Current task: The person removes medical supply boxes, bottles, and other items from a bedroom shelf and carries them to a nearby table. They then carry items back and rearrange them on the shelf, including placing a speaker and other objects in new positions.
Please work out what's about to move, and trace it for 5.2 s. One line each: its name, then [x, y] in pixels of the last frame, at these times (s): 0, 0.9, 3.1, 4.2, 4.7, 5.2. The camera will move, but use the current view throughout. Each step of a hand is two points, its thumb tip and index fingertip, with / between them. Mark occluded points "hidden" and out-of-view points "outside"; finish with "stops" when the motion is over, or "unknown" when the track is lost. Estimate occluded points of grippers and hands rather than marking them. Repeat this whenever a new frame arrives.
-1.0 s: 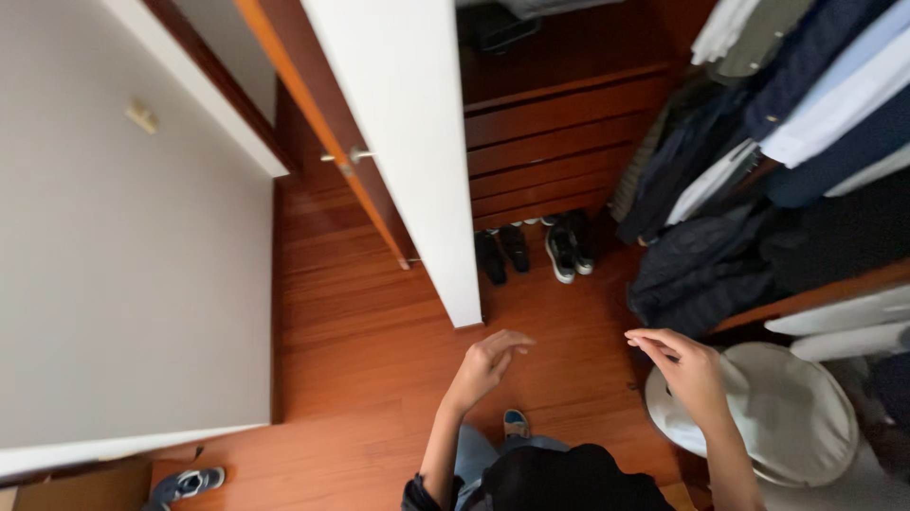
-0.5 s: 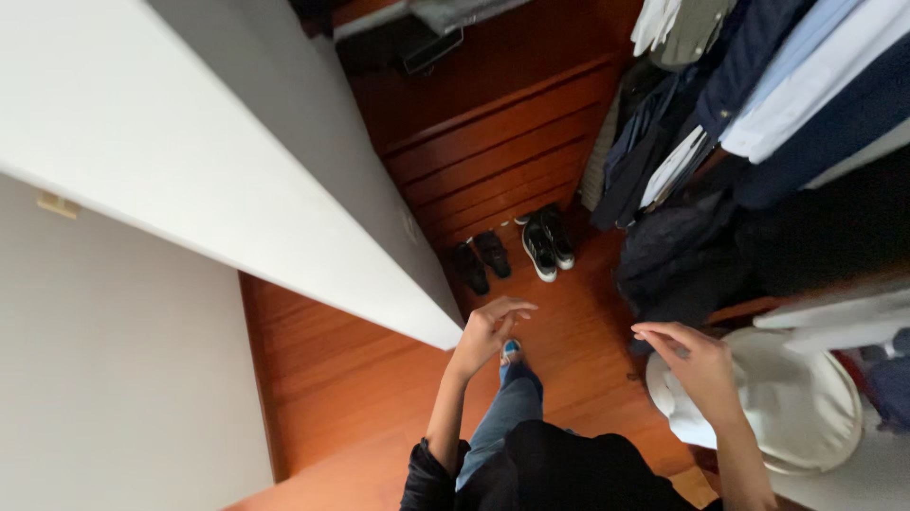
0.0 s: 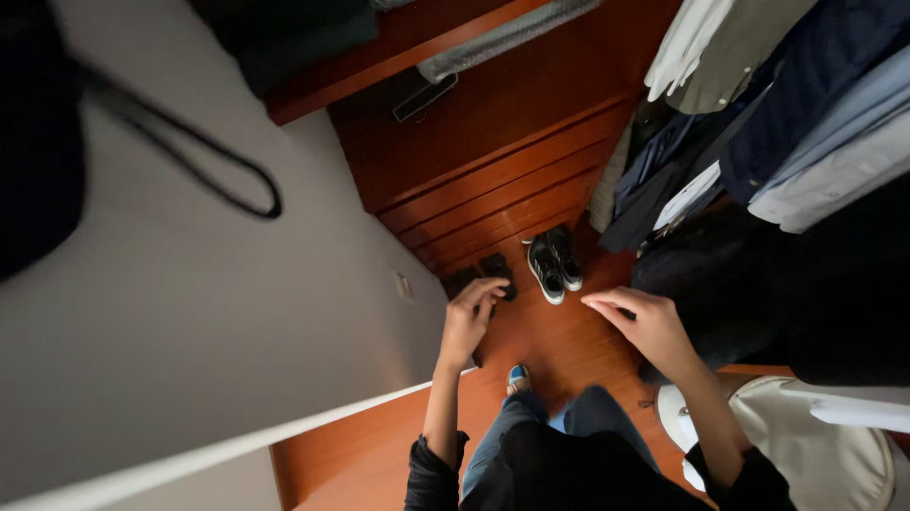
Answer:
dark gray portable speaker: [422, 95] [422, 95] [422, 95] [416, 81] [423, 120] [425, 116]
left hand: [489, 293]/[503, 280] [484, 151]/[467, 137] [475, 146]/[464, 133] [473, 141]/[463, 130] [432, 146]/[417, 131] [429, 150]/[420, 137]
right hand: [596, 307]/[593, 296] [546, 132]/[541, 113] outside [431, 78]/[424, 35] [443, 113]/[430, 85] [428, 65]/[403, 53]

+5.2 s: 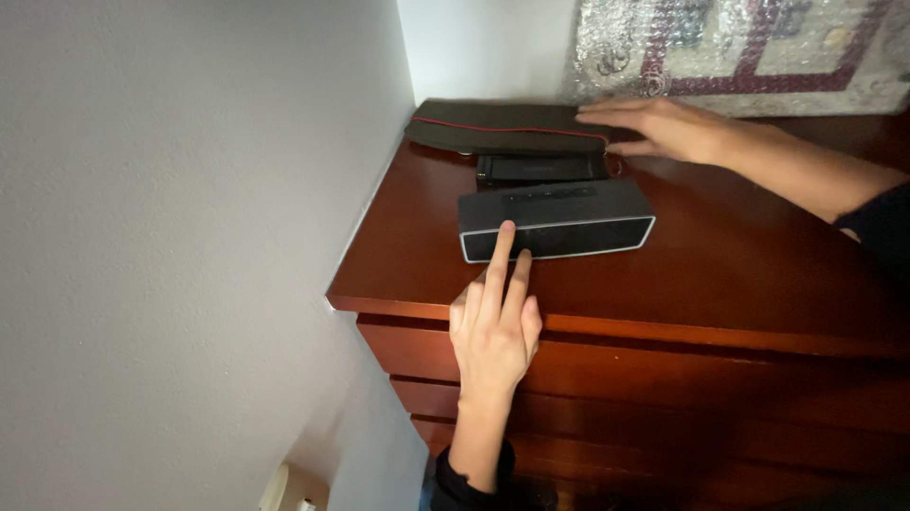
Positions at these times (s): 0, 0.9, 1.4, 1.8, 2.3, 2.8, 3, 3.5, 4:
olive military cap with pins: [508, 128] [503, 126] [498, 109] [502, 85] [499, 88] stops
left hand: [528, 288]/[521, 253] [524, 289]/[523, 254] [523, 290]/[522, 255] [527, 292]/[523, 256] [525, 289]/[520, 256] [523, 287]/[518, 254] [527, 290]/[518, 254] [525, 288]/[518, 264] [518, 300]/[517, 275]
right hand: [598, 153]/[565, 116] [604, 158]/[562, 124] [576, 101]/[568, 80] [575, 75]/[587, 87] [580, 100]/[595, 103] [538, 77]/[549, 81] [555, 81]/[584, 88] [635, 123]/[630, 126] [604, 257]/[610, 195]

